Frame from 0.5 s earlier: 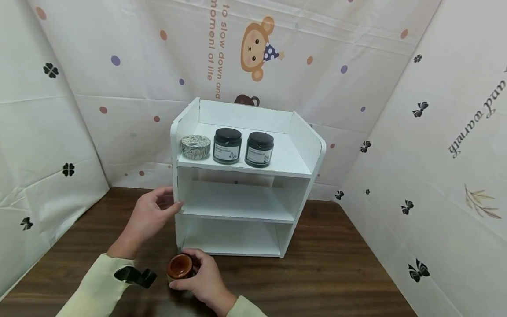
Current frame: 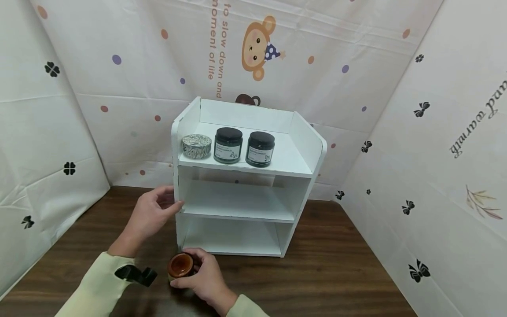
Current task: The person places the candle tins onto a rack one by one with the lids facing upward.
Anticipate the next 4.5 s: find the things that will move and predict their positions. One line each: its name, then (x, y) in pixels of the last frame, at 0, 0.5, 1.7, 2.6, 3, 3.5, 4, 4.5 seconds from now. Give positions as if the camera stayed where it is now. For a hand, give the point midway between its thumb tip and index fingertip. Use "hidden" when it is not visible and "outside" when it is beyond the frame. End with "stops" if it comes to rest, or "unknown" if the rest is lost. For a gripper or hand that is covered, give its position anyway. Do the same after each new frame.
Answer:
amber candle jar with black lid: (182, 269) (183, 271) (195, 267) (208, 256) (212, 247) (213, 243) (219, 236) (226, 231)
right hand: (176, 269) (177, 271) (190, 266) (205, 255) (212, 245) (216, 241) (224, 233) (226, 232)

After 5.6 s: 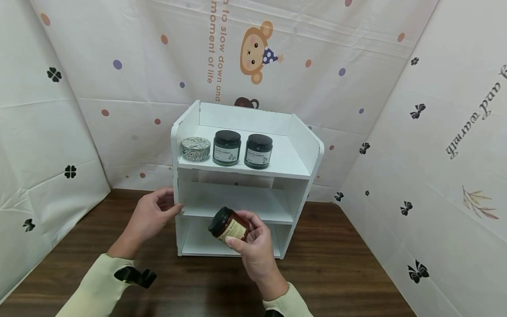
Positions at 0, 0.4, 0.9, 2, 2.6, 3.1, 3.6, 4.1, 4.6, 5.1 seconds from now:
amber candle jar with black lid: (229, 226) (230, 227) (233, 225) (241, 220) (248, 214) (264, 197) (283, 174) (288, 164) (290, 159) (289, 158)
right hand: (231, 228) (230, 226) (232, 226) (240, 220) (247, 214) (265, 197) (286, 174) (290, 162) (292, 157) (293, 156)

